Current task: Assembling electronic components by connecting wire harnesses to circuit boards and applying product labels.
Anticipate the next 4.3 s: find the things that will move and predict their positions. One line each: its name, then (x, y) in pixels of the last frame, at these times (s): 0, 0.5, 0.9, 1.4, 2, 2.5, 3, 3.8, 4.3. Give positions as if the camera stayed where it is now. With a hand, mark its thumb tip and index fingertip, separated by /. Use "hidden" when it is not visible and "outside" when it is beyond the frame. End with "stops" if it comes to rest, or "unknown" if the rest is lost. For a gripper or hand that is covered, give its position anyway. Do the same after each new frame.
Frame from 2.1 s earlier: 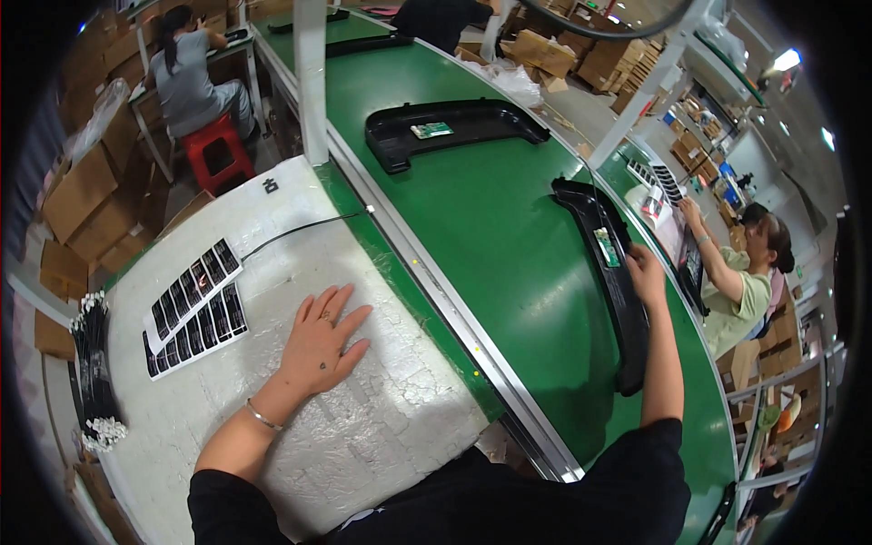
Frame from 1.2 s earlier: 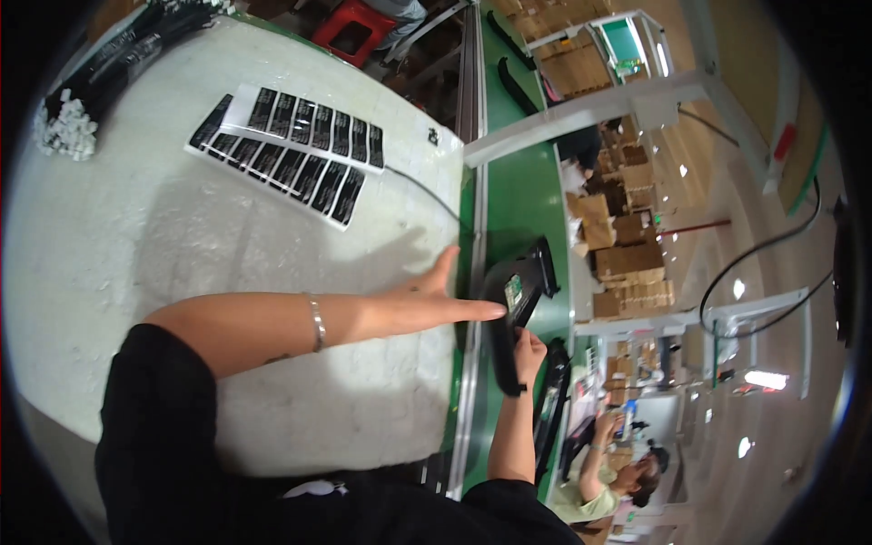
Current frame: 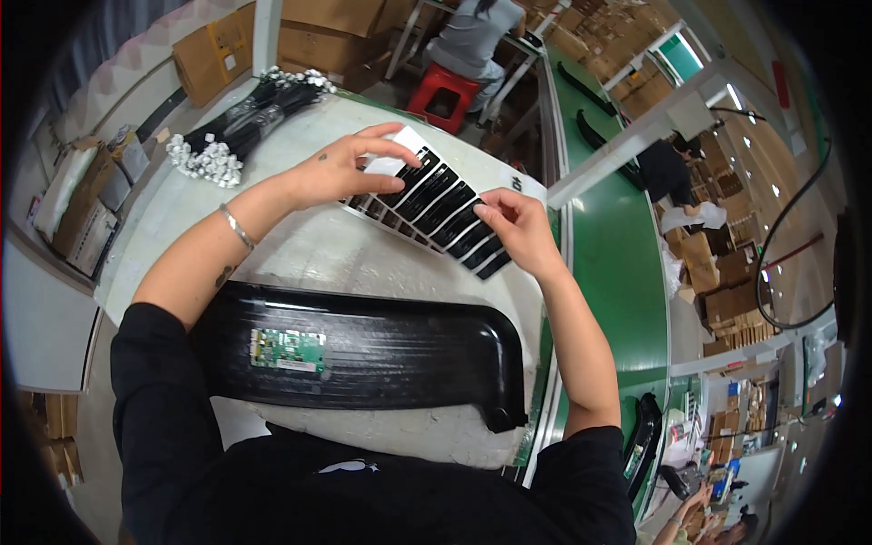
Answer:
black plastic housing with circuit board: (347, 352) (347, 352) (347, 352) (347, 352) (347, 352) (347, 352) (419, 281) (452, 279) (451, 277)
sheet of black labels: (443, 204) (515, 282) (529, 261) (504, 241) (445, 216) (440, 209) stops
black product label: hidden hidden hidden hidden (491, 209) (526, 270) (543, 276) (533, 269) (520, 277)
left hand: (396, 185)/(412, 162) (514, 241)/(539, 196) (507, 248)/(525, 228) (486, 234)/(506, 222) (444, 178)/(445, 169) (398, 293)/(399, 262) (422, 264)/(486, 255) (499, 263)/(483, 266) (494, 280)/(473, 274)
right hand: (475, 209)/(476, 206) (533, 242)/(547, 226) (542, 248)/(554, 238) (522, 235)/(527, 223) (480, 226)/(481, 209) (544, 280)/(545, 277) (587, 294)/(584, 285) (573, 271)/(571, 273) (555, 272)/(556, 281)

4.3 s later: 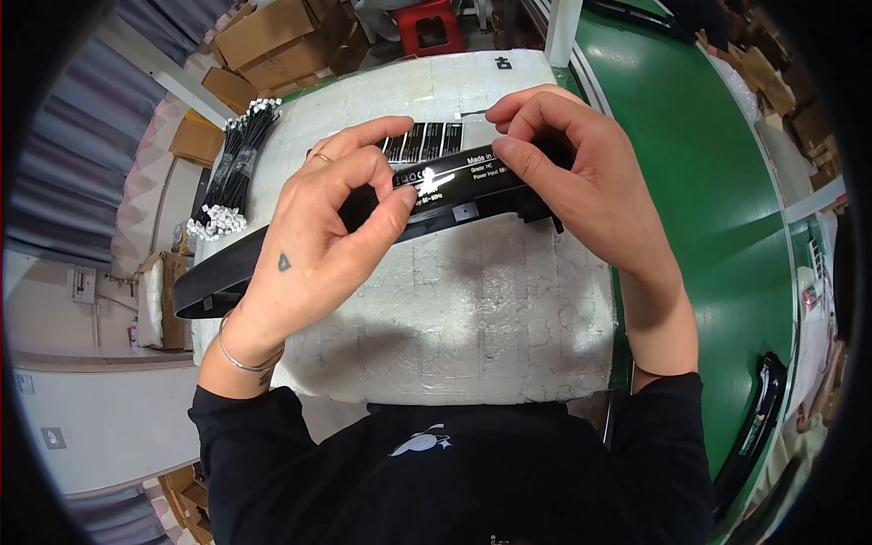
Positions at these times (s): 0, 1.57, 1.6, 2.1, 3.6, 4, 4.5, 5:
black plastic housing with circuit board: (381, 218) (394, 235) (394, 234) (395, 240) (418, 228) (200, 244) (401, 293) (401, 293)
black product label: (450, 178) (460, 209) (460, 209) (463, 214) hidden hidden hidden hidden
single black wire with white connectors: (474, 113) (474, 113) (474, 113) (474, 113) hidden (505, 107) (556, 141) (546, 277)
left hand: (408, 201)/(378, 208) (412, 228)/(384, 240) (412, 228)/(385, 241) (413, 240)/(386, 249) (339, 184)/(361, 146) (118, 254)/(126, 242) (389, 423)/(417, 409) (519, 299)/(515, 320)
right hand: (506, 145)/(523, 154) (520, 182)/(536, 186) (521, 182)/(537, 185) (522, 189)/(539, 190) (499, 109)/(498, 84) (484, 98)/(472, 93) (497, 174)/(492, 169) (535, 300)/(529, 298)

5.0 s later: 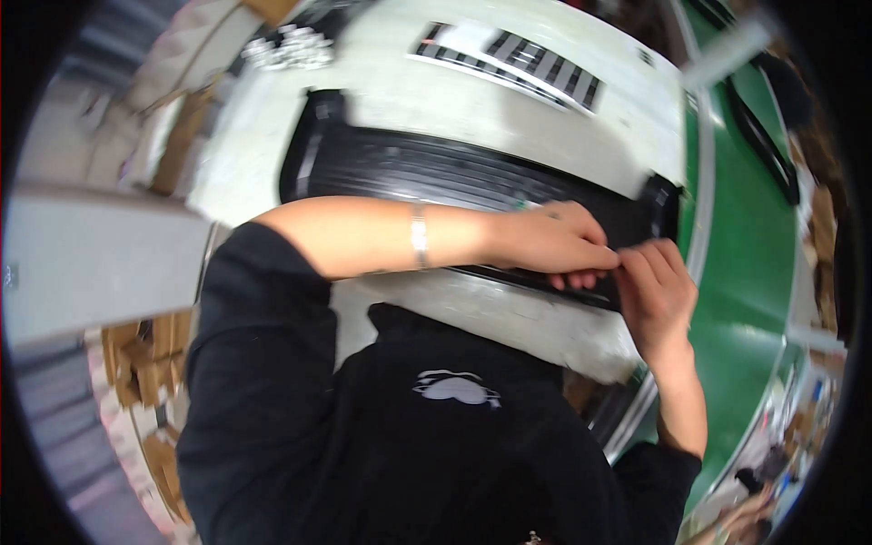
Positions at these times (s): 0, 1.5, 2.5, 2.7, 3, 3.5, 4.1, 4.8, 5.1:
black plastic housing with circuit board: (470, 191) (501, 224) (799, 290) (786, 403) stops
black plastic housing with circuit board: (763, 140) (763, 140) (763, 140) (763, 140) (760, 168) (745, 246) (517, 218) stops
sheet of black labels: (529, 61) (529, 61) (529, 61) (529, 61) (529, 61) (520, 63) (562, 64) (631, 56) (647, 84)
single black wire with white connectors: (634, 252) (678, 259) hidden hidden hidden hidden hidden hidden hidden
left hand: (611, 259)/(592, 278) (517, 242)/(567, 188) (552, 199)/(574, 168) (564, 207)/(575, 178) (576, 217)/(584, 188) (502, 41)/(471, 8) (532, 30)/(551, 14) (561, 55)/(603, 40) (586, 64)/(605, 48)
right hand: (619, 267)/(624, 262) (605, 265)/(605, 259) (757, 323)/(773, 325) (765, 218)/(768, 230) (769, 205)/(764, 206) (752, 369)/(765, 343) (633, 83)/(637, 29) (653, 100)/(658, 60) (667, 100)/(681, 72)

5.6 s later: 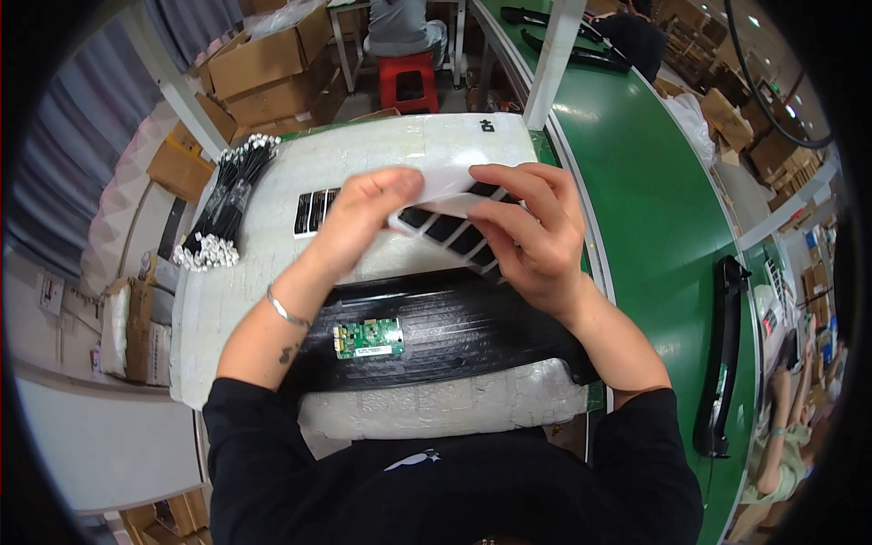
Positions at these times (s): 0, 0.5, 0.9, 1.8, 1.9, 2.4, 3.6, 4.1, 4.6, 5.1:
black plastic housing with circuit board: (436, 334) (436, 334) (409, 282) (413, 277) (413, 277) (413, 277) (429, 294) stops
sheet of black labels: (443, 218) (384, 193) (359, 192) stops
black product label: (488, 189) (562, 223) (552, 185) (517, 212) (468, 218) (514, 228) (512, 280) (513, 284) (513, 290) (510, 291)
left hand: (407, 172)/(425, 180) (387, 203)/(366, 167) (415, 238)/(440, 214) (460, 229)/(456, 232) (456, 235)/(452, 236) (459, 236)/(456, 232) (465, 287)/(447, 287) (462, 291)/(446, 291) (463, 297)/(448, 297) unknown
right hand: (489, 221)/(483, 208) (590, 233)/(590, 225) (592, 192)/(589, 177) (572, 221)/(567, 186) (569, 220)/(566, 174) (569, 217)/(563, 233) (558, 264)/(575, 272) (558, 271)/(574, 278) (558, 277)/(576, 284) (554, 280)/(575, 283)

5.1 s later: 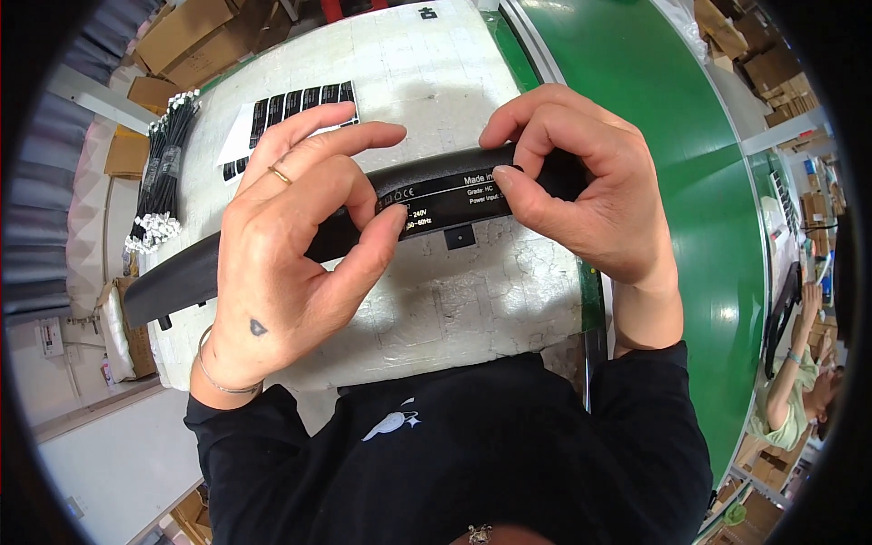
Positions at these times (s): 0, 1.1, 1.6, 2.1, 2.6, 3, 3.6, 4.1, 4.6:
black plastic housing with circuit board: (347, 225) (332, 222) (333, 218) (330, 216) (340, 213) (295, 240) (365, 125) (379, 297) (385, 275)
black product label: (441, 199) (441, 188) (443, 188) (440, 185) (434, 165) (431, 153) hidden hidden hidden
taped bundle of black wires: (165, 166) (165, 166) (165, 166) (165, 166) (165, 166) (165, 166) (165, 166) (165, 166) (160, 138)
right hand: (506, 177)/(537, 179) (505, 160)/(527, 149) (507, 159)/(527, 149) (505, 155)/(528, 146) (475, 189)/(442, 144) (538, 137)/(509, 114) (494, 235)/(507, 195) (479, 384)/(454, 361) (477, 304)/(461, 284)

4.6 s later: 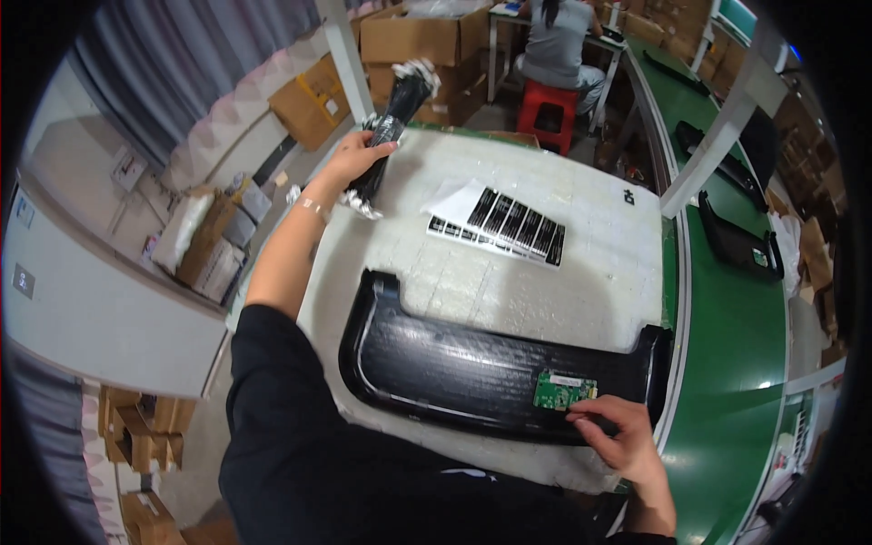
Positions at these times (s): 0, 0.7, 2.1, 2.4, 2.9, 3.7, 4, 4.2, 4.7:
black plastic housing with circuit board: (738, 244) (738, 244) (738, 244) (738, 244) (738, 244) (738, 244) (738, 244) (746, 295) (707, 255)
taped bundle of black wires: (386, 134) (632, 253) (597, 189) (598, 195) (619, 183) (586, 150) (556, 138) (542, 123) (530, 118)
left hand: (388, 147)/(380, 148) (602, 198)/(646, 288) (572, 136)/(632, 201) (566, 144)/(648, 196) (581, 133)/(645, 206) (553, 186)/(624, 171) (513, 133)/(601, 135) (516, 121)/(591, 124) (481, 87)/(602, 105)
right hand: (576, 421)/(574, 403) (662, 238)/(643, 221) (650, 225)/(662, 199) (627, 207)/(640, 174) (646, 128)/(630, 139) (629, 159)/(629, 140) (682, 173)/(684, 162) (705, 269)/(725, 261) (659, 248)/(669, 243)

